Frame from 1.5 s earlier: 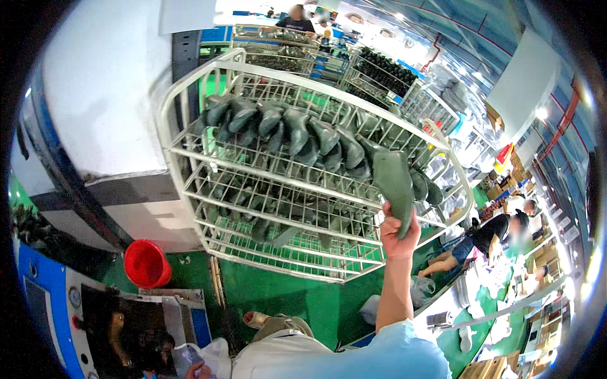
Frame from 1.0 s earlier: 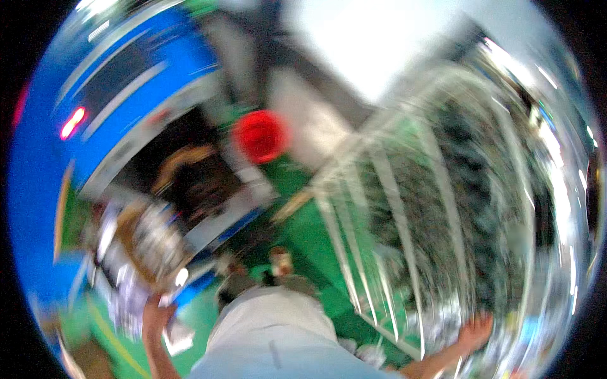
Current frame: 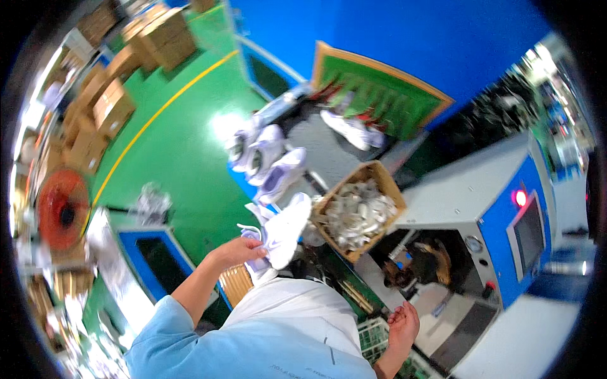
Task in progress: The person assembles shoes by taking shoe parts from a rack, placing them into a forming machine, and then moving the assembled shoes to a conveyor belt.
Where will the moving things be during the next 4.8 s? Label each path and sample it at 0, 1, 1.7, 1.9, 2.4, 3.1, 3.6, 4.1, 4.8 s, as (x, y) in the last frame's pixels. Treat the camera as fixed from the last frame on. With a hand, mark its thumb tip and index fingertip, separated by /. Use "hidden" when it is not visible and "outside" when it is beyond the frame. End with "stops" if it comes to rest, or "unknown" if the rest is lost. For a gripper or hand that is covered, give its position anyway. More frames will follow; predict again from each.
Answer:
white and lavender sneaker: (346, 130) (346, 130) (363, 142) (367, 157) (397, 252) (383, 325) (413, 307) (416, 285) (390, 314)
left hand: (266, 252)/(264, 252) (203, 237)/(200, 232) (346, 151)/(344, 135) (352, 172)/(344, 152) (375, 246)/(365, 242) (383, 305)/(375, 302) (385, 304)/(383, 300) (387, 275)/(375, 278) (390, 290)/(373, 304)
right hand: (410, 305)/(406, 302) (455, 248)/(465, 238) (464, 249)/(487, 243) (448, 246)/(478, 246) (383, 263)/(428, 250) (388, 328)/(395, 304) (422, 305)/(437, 298) (415, 276)/(445, 274) (369, 318)/(401, 318)

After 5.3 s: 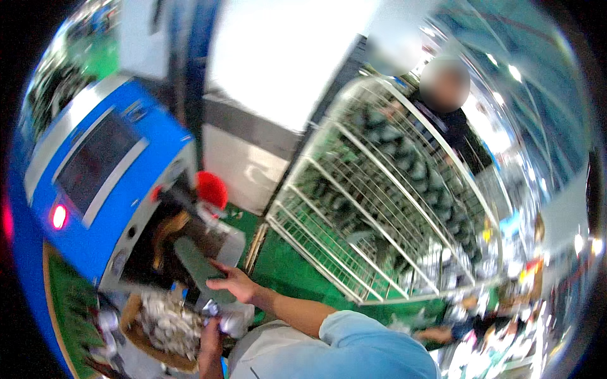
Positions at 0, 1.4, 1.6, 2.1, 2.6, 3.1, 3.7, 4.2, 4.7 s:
white and lavender sneaker: (230, 320) outside outside outside outside hidden hidden hidden hidden
white and lavender sneaker: (106, 324) (106, 324) (106, 324) (106, 324) (106, 324) (106, 324) (114, 327) (113, 327) (121, 342)
left hand: (219, 317)/(223, 315) outside outside outside outside (139, 352)/(140, 353) (103, 322)/(101, 333) (111, 328)/(120, 333) (125, 349)/(123, 349)
right hand: (215, 288)/(208, 263) (362, 199)/(355, 198) (273, 200)/(268, 200) (195, 269)/(191, 265) (187, 294)/(183, 291) (112, 262)/(97, 240) (139, 278)/(122, 248) (121, 269)/(106, 247) (202, 303)/(197, 294)

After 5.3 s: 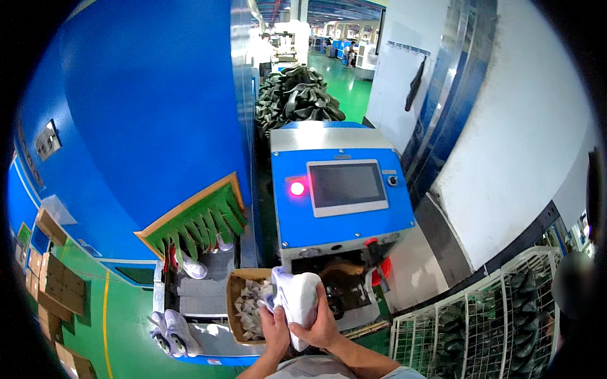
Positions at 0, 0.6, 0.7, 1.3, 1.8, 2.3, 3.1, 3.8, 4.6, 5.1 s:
white and lavender sneaker: (296, 301) (361, 344) (363, 344) (362, 316) (346, 296) (348, 289) (312, 351) (371, 359) (213, 306) (205, 335)
left hand: (280, 311)/(277, 308) (337, 334)/(343, 334) (341, 337)/(341, 334) (334, 336)/(331, 329) (333, 319)/(336, 322) (297, 319)/(299, 327) (305, 334)/(312, 338) (393, 355)/(391, 356) (201, 334)/(205, 335) (205, 302)/(206, 314)
right hand: (293, 324)/(318, 285) (369, 344)/(360, 319) (369, 343)/(362, 319) (365, 314)/(372, 290) (337, 299)/(351, 269) (341, 295)/(356, 269) (341, 329)/(351, 313) unknown

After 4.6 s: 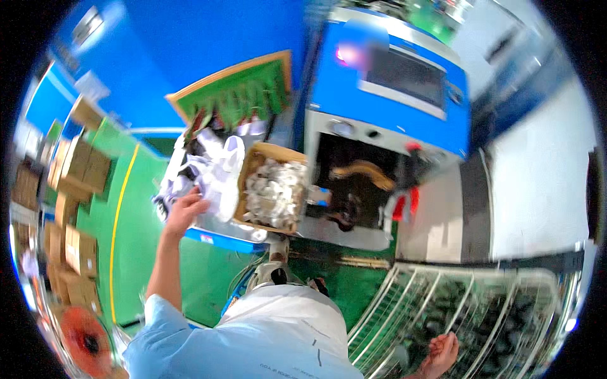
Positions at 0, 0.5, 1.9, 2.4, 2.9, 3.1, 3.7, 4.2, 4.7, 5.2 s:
white and lavender sneaker: (224, 177) (204, 206) stops
white and lavender sneaker: (209, 142) (209, 142) (331, 251) (363, 271) (376, 223) (367, 214) (372, 209) (321, 279) (330, 263) (362, 296)
dark green shoe last: hidden hidden hidden hidden hidden hidden hidden (362, 222) outside outside
left hand: (201, 204)/(205, 207) (219, 174)/(216, 188) (303, 248)/(304, 247) (346, 240)/(343, 239) (344, 227)/(346, 231) (339, 221)/(342, 227) (310, 219)/(311, 232) (323, 257)/(327, 262) (358, 248)/(355, 250) (390, 299)/(384, 297)
right hand: (453, 337)/(444, 337) (339, 132)/(353, 109) (357, 240)/(341, 230) (370, 266)/(377, 237) (370, 215)/(390, 189) (360, 208)/(378, 181) (364, 221)/(386, 201) (349, 236)/(359, 230) outside unknown

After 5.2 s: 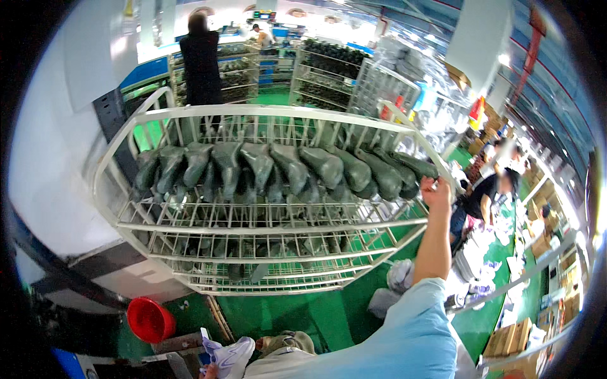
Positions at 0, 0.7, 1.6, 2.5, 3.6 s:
white and lavender sneaker: (230, 356) outside outside hidden hidden
left hand: (210, 345)/(216, 341) outside outside outside outside
right hand: (436, 175)/(426, 175) (186, 315)/(173, 299) outside unknown

